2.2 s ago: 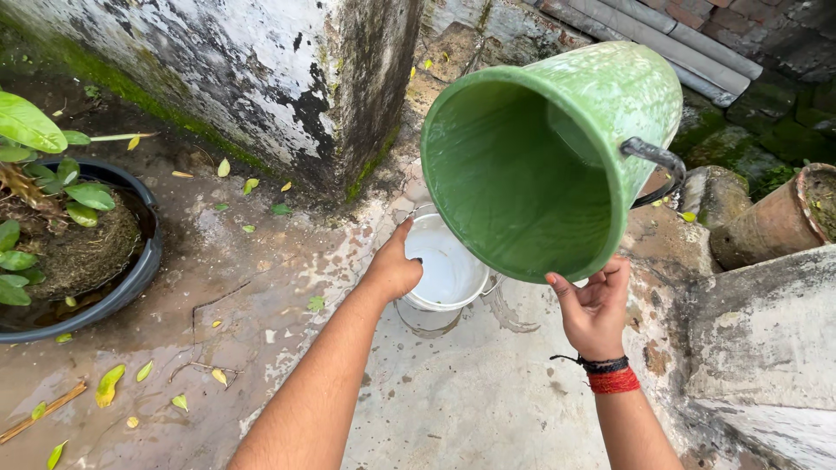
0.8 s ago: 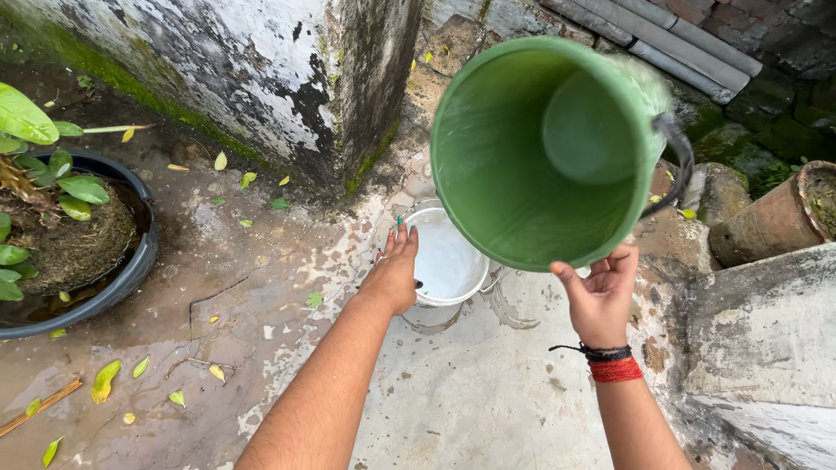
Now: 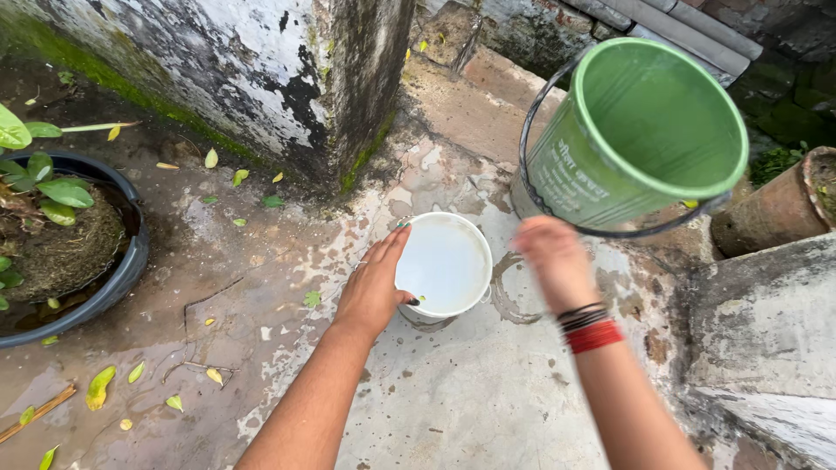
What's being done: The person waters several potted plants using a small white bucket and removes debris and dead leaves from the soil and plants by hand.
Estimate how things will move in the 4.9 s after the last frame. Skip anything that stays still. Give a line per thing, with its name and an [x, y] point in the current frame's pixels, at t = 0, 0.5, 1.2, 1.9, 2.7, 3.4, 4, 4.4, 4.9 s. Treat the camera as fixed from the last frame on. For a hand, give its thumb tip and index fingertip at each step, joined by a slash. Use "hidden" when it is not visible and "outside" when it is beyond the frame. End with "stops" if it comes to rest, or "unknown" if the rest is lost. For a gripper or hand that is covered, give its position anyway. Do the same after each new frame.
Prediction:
small white bucket: [441, 268] [441, 268] [417, 222] hidden hidden hidden hidden hidden hidden
left hand: [408, 303]/[404, 225] [403, 312]/[367, 244] [402, 254]/[368, 231] outside unknown
right hand: [532, 233]/[525, 233] [417, 309]/[418, 303] [483, 239]/[499, 219] outside unknown

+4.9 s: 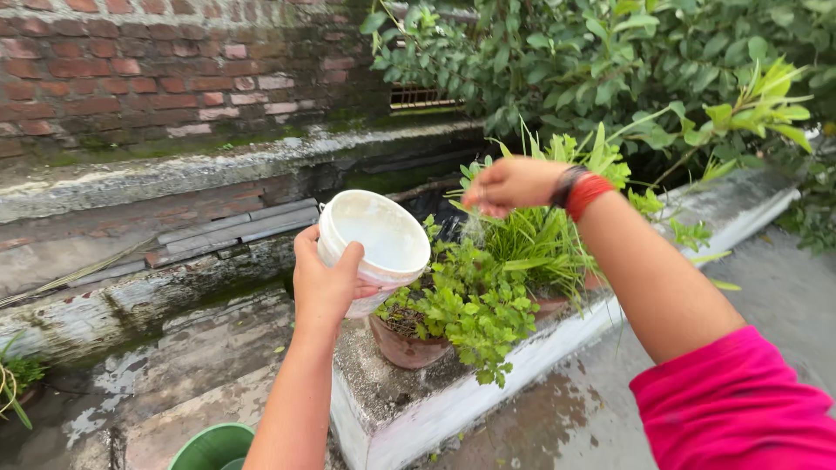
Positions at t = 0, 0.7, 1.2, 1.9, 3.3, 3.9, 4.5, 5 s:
small white bucket: [372, 247] [441, 253] [367, 244] [442, 253] [446, 224] [494, 220] [489, 221] [545, 244]
left hand: [359, 246]/[327, 227] [422, 253]/[399, 224] [353, 245]/[324, 226] [424, 246]/[399, 219] [432, 220]/[409, 195] [486, 223]/[449, 193] [478, 215]/[443, 197] [536, 239]/[506, 208]
right hand: [483, 179]/[469, 188] [429, 272]/[429, 268] [458, 213]/[452, 218] [498, 209]/[488, 211] [550, 150]/[540, 154] [458, 263]/[450, 259] [569, 191]/[562, 194] [515, 274]/[503, 265]

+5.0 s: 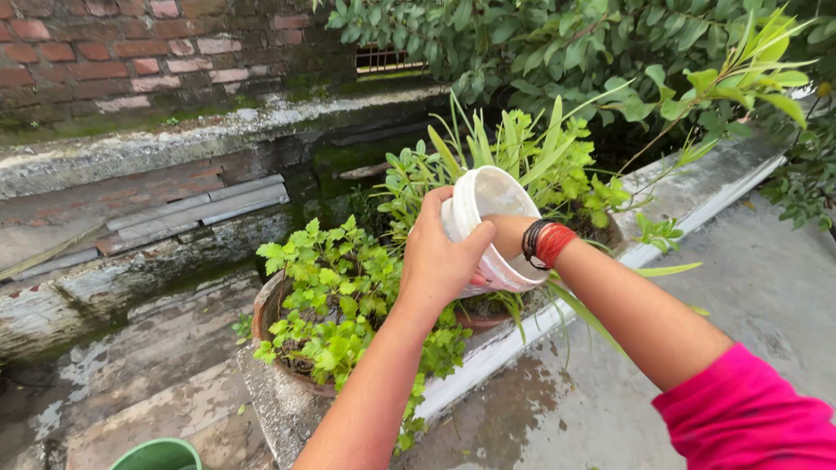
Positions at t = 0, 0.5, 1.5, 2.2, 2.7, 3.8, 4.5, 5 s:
small white bucket: [494, 231] [435, 218] [493, 207] [561, 207] [542, 207] [570, 190] [606, 202] [586, 209]
left hand: [483, 226]/[450, 190] [417, 211]/[388, 182] [477, 188]/[445, 163] [550, 192]/[519, 160] [529, 187]/[500, 161] [566, 164]/[524, 155] [607, 190]/[561, 179] [581, 199]/[538, 195]
right hand: [472, 258]/[460, 247] [542, 142]/[530, 136] [584, 114]/[576, 120] [522, 218]/[510, 202] [629, 122]/[617, 126] [607, 117]/[601, 123] [564, 236]/[562, 237] [619, 143]/[614, 145]

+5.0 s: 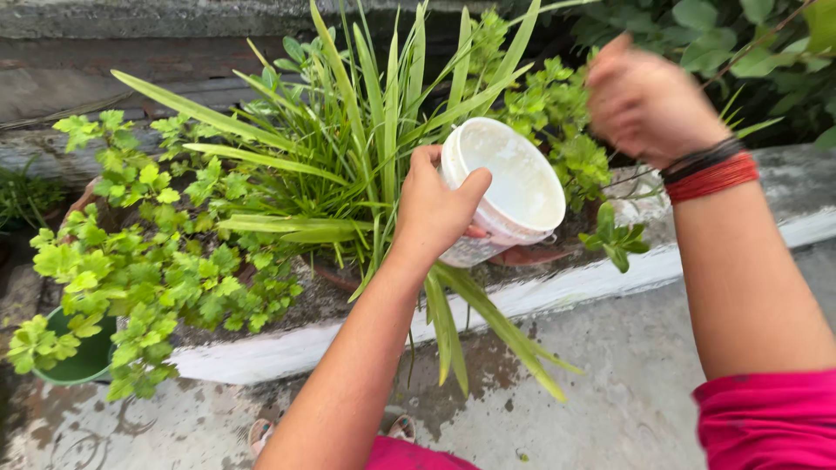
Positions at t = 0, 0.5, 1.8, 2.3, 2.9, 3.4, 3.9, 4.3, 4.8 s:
small white bucket: [499, 188] [506, 204] [104, 234] outside outside hidden hidden hidden hidden
left hand: [486, 172]/[449, 153] [493, 193]/[457, 153] [78, 241]/outside outside outside unknown
right hand: [584, 101]/[577, 104] [508, 207]/[507, 201] [184, 223]/[175, 216] [102, 268]/[106, 270] outside outside unknown

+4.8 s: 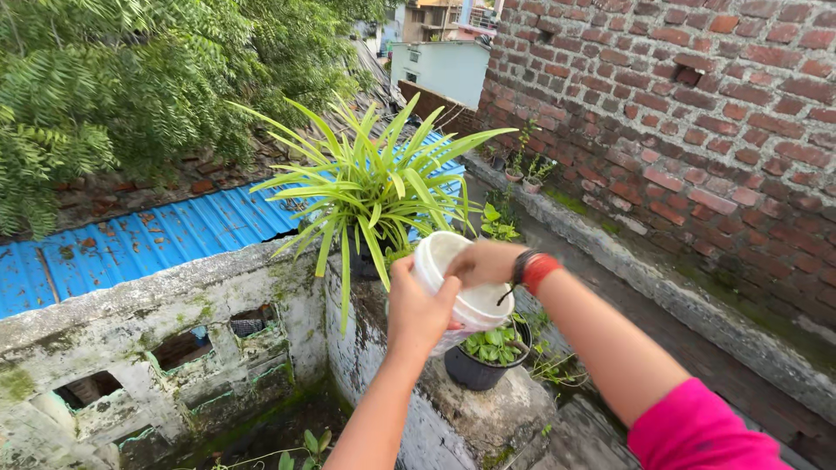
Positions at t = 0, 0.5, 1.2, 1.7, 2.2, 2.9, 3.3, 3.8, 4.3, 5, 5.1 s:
small white bucket: [460, 287] [433, 295] [487, 276] [392, 316] [416, 307] [404, 294] [432, 274] [449, 285] [427, 287] [473, 282] [462, 280]
left hand: [454, 281]/[418, 257] [426, 282]/[392, 270] [480, 272]/[444, 253] [383, 308]/[347, 306] [407, 298]/[368, 290] [397, 285]/[361, 282] [425, 264]/[389, 254] [441, 279]/[403, 268] [416, 279]/[384, 276] [467, 281]/[432, 259] [458, 278]/[422, 261]
right hand: [461, 283]/[453, 279] [491, 227]/[498, 240] [467, 295]/[455, 284] [420, 216]/[411, 216] [415, 277]/[400, 275] [440, 188]/[432, 190] [445, 240]/[432, 237] [438, 266]/[435, 266] [453, 188]/[442, 184] [429, 313]/[425, 321] [432, 284]/[428, 292]

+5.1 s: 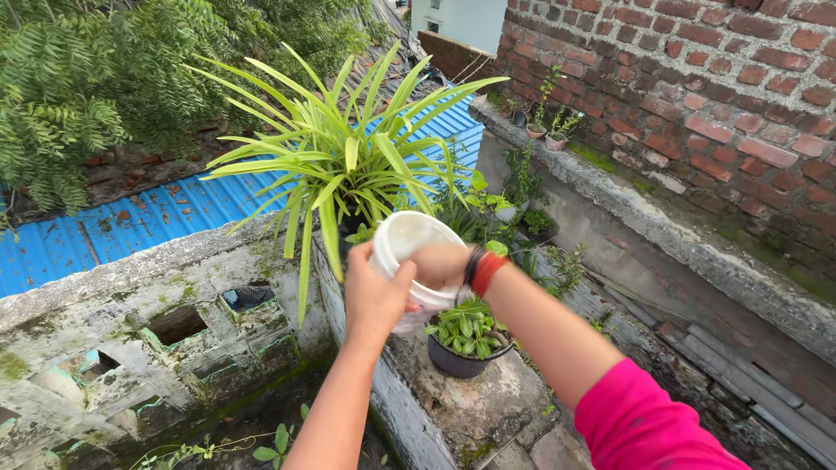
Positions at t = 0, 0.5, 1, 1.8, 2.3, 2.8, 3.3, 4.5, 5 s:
small white bucket: [418, 265] [416, 244] [455, 229] [432, 271] [437, 294] [396, 344] [381, 365] [405, 333] [408, 288]
left hand: [410, 264]/[376, 244] [405, 239]/[372, 225] [447, 234]/[409, 202] [426, 280]/[393, 262] [427, 299]/[398, 282] [381, 347]/[358, 329] [367, 374]/[348, 353] [386, 347]/[357, 328] [401, 293]/[361, 279]
right hand: [406, 264]/[402, 272] [420, 199]/[409, 195] [441, 272]/[439, 265] [476, 263]/[473, 275] [474, 296]/[470, 291] [405, 353]/[403, 347] [389, 386]/[383, 375] [381, 340]/[387, 349] [479, 262]/[472, 268]

